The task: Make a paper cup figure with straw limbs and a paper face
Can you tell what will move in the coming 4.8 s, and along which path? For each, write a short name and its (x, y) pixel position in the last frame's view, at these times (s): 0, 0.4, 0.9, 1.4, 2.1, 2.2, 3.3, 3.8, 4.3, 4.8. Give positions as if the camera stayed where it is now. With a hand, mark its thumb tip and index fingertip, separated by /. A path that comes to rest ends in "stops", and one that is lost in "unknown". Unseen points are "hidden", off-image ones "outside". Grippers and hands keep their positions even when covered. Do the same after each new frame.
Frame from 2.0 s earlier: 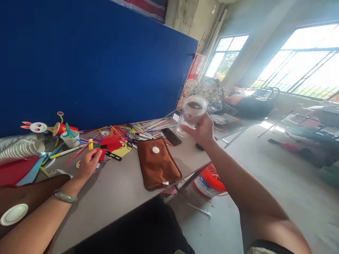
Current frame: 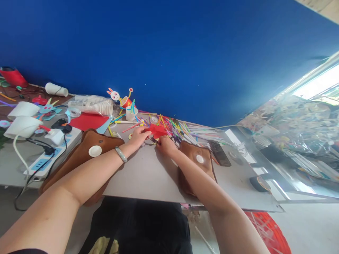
small black snips: (155, 140) (167, 134) (167, 136) (167, 136) (166, 138) (166, 136) (164, 143) (166, 141) (166, 136) (164, 136)
small red paper piece: (149, 131) (154, 135) (159, 135) (158, 135) (157, 135) (157, 133) (157, 139) (158, 136) stops
left hand: (151, 133)/(150, 133) (154, 136)/(153, 133) (157, 137)/(155, 136) (159, 137)/(157, 140) (158, 137)/(157, 140) (156, 134)/(155, 138) (162, 138)/(160, 142) stops
right hand: (159, 144)/(159, 144) (162, 137)/(165, 137) (160, 138)/(163, 141) (160, 138)/(162, 141) (160, 138)/(162, 141) (163, 135)/(163, 141) (162, 141)/(160, 140) (159, 139)/(160, 138) (160, 137)/(162, 143) (160, 138)/(160, 144)

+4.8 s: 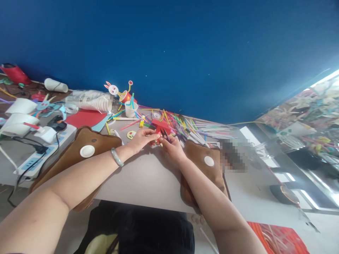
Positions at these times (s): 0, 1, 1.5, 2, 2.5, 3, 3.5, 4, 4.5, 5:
yellow paper piece: (160, 143) (161, 136) (161, 136) (162, 136) (161, 136) (162, 132) (161, 142) (160, 142) (161, 133) (162, 133)
left hand: (161, 135)/(159, 139) (159, 135)/(157, 139) (160, 136)/(157, 139) (157, 126)/(157, 135) (157, 134)/(157, 138) (159, 139)/(160, 133) (159, 137)/(159, 131) (160, 138)/(161, 135) (160, 135)/(157, 137) (159, 131)/(157, 135)

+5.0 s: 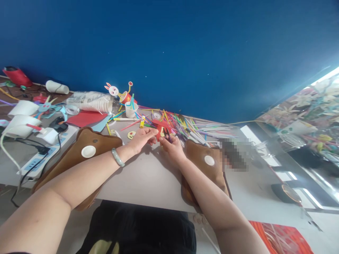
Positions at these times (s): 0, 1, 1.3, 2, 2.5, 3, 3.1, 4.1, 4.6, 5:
small red paper piece: (159, 134) (155, 141) (155, 142) (156, 142) (156, 141) (159, 134) (159, 135) (155, 145) stops
yellow paper piece: (162, 133) (163, 142) (163, 142) (161, 137) (161, 135) (162, 141) (162, 135) (162, 141) (163, 142) (162, 139)
left hand: (160, 131)/(157, 135) (158, 136)/(157, 141) (158, 137)/(157, 142) (158, 138)/(158, 143) (160, 136)/(158, 138) (158, 132)/(155, 133) (158, 134)/(154, 134) (164, 140)/(160, 141) (163, 134)/(160, 142) (164, 143)/(159, 145)

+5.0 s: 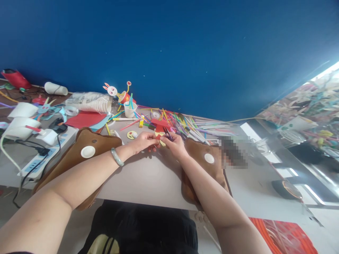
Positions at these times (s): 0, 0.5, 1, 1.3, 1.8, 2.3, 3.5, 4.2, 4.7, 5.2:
small black snips: (167, 134) (172, 131) (168, 135) (168, 135) (166, 135) (163, 137) (162, 138) (166, 134) (170, 132) hidden
small red paper piece: (156, 144) (156, 145) (158, 137) (156, 139) (157, 137) (156, 139) (156, 140) (156, 140) stops
left hand: (163, 142)/(159, 144) (159, 142)/(158, 144) (162, 140)/(160, 139) (163, 142)/(159, 142) (160, 135)/(159, 138) (159, 135)/(157, 139) (159, 135)/(156, 141) (162, 138)/(159, 139) (162, 141)/(160, 141) (160, 140)/(157, 140)
right hand: (160, 137)/(163, 140) (164, 134)/(168, 137) (160, 137)/(164, 141) (160, 138)/(163, 141) (166, 130)/(162, 141) (163, 131)/(160, 143) (161, 132)/(159, 143) (161, 135)/(163, 140) (163, 133)/(167, 139) unknown

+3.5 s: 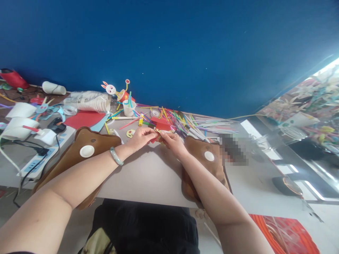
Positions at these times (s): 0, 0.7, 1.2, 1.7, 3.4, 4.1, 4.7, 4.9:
small black snips: (161, 136) (166, 132) (170, 130) hidden (167, 132) (166, 136) (170, 130) (169, 131)
small red paper piece: (155, 138) (156, 138) (159, 135) (158, 138) (152, 135) (156, 139) (154, 132) (156, 131)
yellow paper piece: (158, 132) (159, 133) (163, 138) (163, 138) (158, 137) (158, 134) (161, 139) (162, 141)
left hand: (158, 133)/(156, 140) (161, 136)/(158, 138) (162, 139)/(159, 139) (159, 139)/(157, 138) (157, 130)/(155, 135) (154, 139)/(153, 142) (155, 129)/(155, 132) (161, 134)/(157, 136)
right hand: (160, 130)/(159, 141) (160, 133)/(163, 139) (162, 131)/(166, 137) unknown

